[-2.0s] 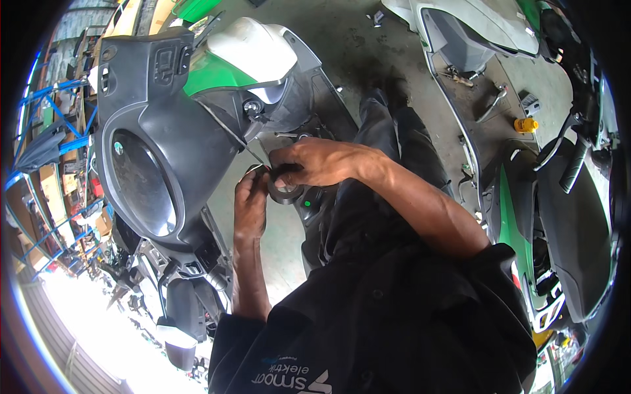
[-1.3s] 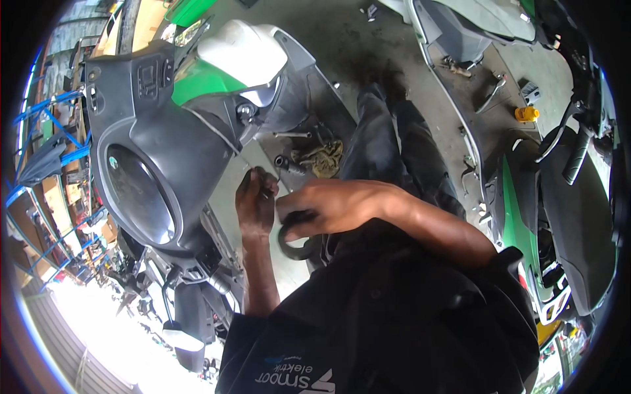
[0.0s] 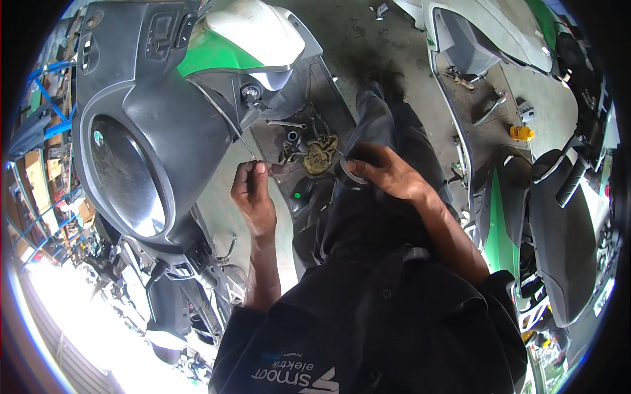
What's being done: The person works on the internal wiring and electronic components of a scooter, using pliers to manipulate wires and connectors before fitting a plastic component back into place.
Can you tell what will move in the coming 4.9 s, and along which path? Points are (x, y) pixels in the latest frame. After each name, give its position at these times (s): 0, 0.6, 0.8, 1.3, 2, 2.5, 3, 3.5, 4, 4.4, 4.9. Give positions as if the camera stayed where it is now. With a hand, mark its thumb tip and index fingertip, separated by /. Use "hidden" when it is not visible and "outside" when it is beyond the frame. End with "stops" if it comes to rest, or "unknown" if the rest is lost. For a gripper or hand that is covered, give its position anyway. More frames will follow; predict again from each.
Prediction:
black electrical tape roll: (352, 169) (332, 158) (322, 164) (327, 146) hidden hidden hidden hidden hidden hidden hidden
black cable with red and white wires: (246, 147) (252, 141) (250, 149) (250, 154) (255, 150) (261, 146) (260, 147) (249, 149) (257, 147) (256, 146) (250, 132)
left hand: (259, 165)/(268, 165) (268, 164)/(270, 166) (258, 175)/(261, 177) (258, 182)/(264, 181) (278, 177)/(276, 177) (276, 178)/(284, 172) (274, 173)/(283, 167) (262, 171)/(277, 155) (293, 171)/(285, 147) (296, 169)/(288, 143) (269, 150)/(275, 143)
right hand: (347, 165)/(349, 163) (333, 157)/(336, 142) (321, 163)/(322, 148) (324, 148)/(329, 140) (300, 188)/(294, 168) (315, 174)/(312, 157) (319, 171)/(312, 154) (290, 157)/(283, 131) (308, 179)/(308, 150) (315, 177)/(307, 156) (313, 178)/(310, 157)

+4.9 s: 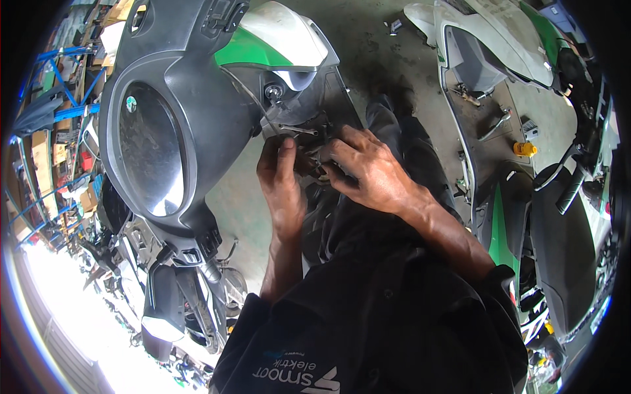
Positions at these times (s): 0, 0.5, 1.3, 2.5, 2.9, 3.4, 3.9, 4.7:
black cable with red and white wires: (273, 126) (275, 130) (283, 134) (286, 135) (284, 135) (285, 135) (290, 131) (291, 127)
left hand: (290, 144)/(295, 139) (293, 147)/(294, 148) (301, 146)/(301, 152) (307, 150)/(305, 155) (302, 151)/(300, 157) (303, 148)/(303, 153) (308, 145)/(307, 147) (310, 142)/(308, 148)
right hand: (331, 173)/(329, 152) (314, 149)/(312, 131) (318, 147)/(311, 129) (315, 147)/(313, 149) (318, 159)/(321, 142) (322, 152)/(323, 139) (320, 134)/(321, 150) (326, 152)/(335, 139)

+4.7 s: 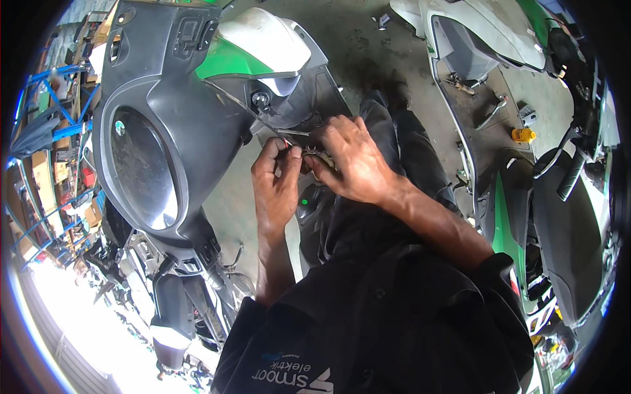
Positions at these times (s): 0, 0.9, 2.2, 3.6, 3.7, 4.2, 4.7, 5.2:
black cable with red and white wires: (278, 134) (273, 137) (275, 136) (273, 139) (277, 138) (270, 142) stops
left hand: (297, 147)/(296, 153) (292, 152)/(292, 156) (293, 153)/(289, 157) (291, 155)/(287, 159) (292, 153)/(288, 158) (287, 158)/(287, 158) (285, 161)/(287, 165) (287, 157)/(285, 159)
right hand: (314, 155)/(322, 141) (307, 163)/(308, 148) (301, 147)/(305, 158) (303, 152)/(310, 150) (304, 145)/(305, 155) (308, 177)/(295, 155) (302, 171)/(302, 158) (301, 153)/(300, 146)

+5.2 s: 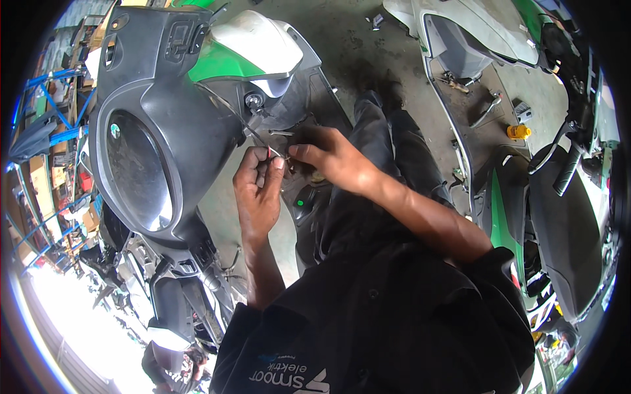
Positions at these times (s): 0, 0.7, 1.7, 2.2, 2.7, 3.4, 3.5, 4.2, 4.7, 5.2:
black cable with red and white wires: (262, 142) (262, 141) (260, 145) (262, 143) (262, 143) (263, 140) (266, 135) (263, 114) stops
left hand: (280, 157)/(278, 160) (282, 157)/(281, 157) (277, 161)/(277, 162) (277, 158)/(276, 159) (276, 159)/(276, 158) (279, 153)/(277, 151) (282, 148)/(279, 145) (318, 147)/(310, 142) (322, 142)/(320, 141) (301, 150)/(299, 144)
right hand: (294, 153)/(292, 146) (291, 149)/(284, 160) (291, 161)/(288, 156) (291, 161)/(295, 154) (304, 165)/(295, 153) (291, 144)/(288, 160) (294, 137)/(292, 150) (429, 132)/(421, 139) (411, 144)/(412, 155) (404, 139)/(403, 146)

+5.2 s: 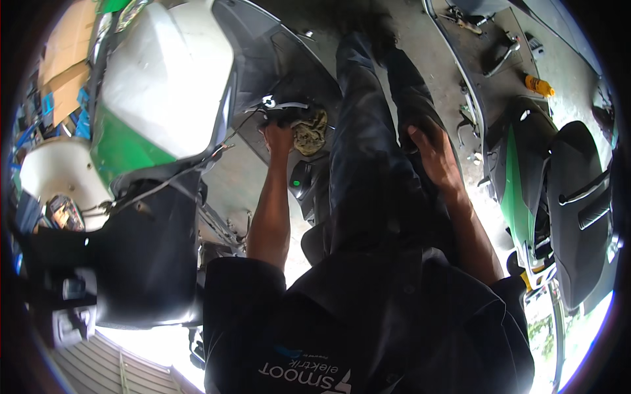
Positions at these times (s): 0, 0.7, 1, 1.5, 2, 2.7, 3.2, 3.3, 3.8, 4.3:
green-handled pliers: (275, 118) (355, 150) (374, 152) (329, 220) (301, 269) (302, 259) (302, 269) (302, 266) (300, 265) (295, 282)
black cable with red and white wires: (210, 158) (210, 158) (205, 144) (228, 194) (226, 241) (229, 232) (228, 244) (227, 248) (226, 236) (226, 247)
left hand: (281, 124)/(277, 116) (291, 177)/(283, 149) (247, 138)/(225, 125) (254, 182)/(262, 170) (253, 225)/(264, 209) (255, 221)/(262, 202) (257, 225)/(266, 214) (257, 226)/(267, 216) (258, 223)/(265, 206) (256, 229)/(266, 221)
right hand: (410, 126)/(408, 130) (368, 156)/(336, 142) (387, 174)/(374, 135) (332, 222)/(319, 206) (308, 257)/(299, 272) (306, 256)/(303, 259) (309, 269)/(302, 270) (307, 264)/(301, 267) (303, 261)/(300, 277) (290, 297)/(307, 295)

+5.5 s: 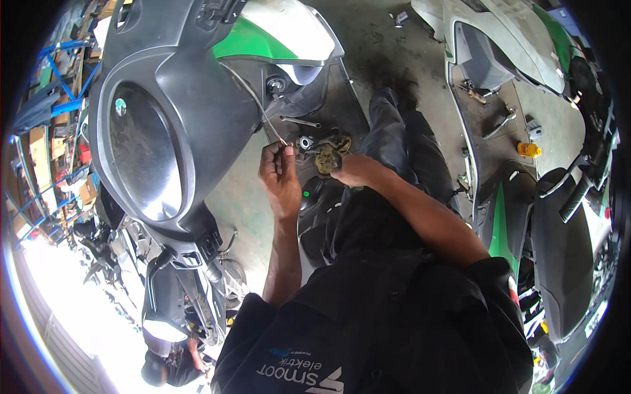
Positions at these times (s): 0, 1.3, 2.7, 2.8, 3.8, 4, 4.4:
black cable with red and white wires: (277, 133) (288, 139) (287, 143) (286, 137) (282, 143) stops
left hand: (287, 148)/(289, 147) (302, 159)/(303, 153) (294, 161)/(297, 158) (292, 157)/(295, 154) (289, 166)/(294, 162) stops
right hand: (332, 175)/(346, 174) (317, 162)/(312, 145) (305, 153)/(305, 144) (302, 148)/(300, 146) (305, 166)/(305, 151) (303, 164)/(302, 140) (302, 162)/(298, 142)

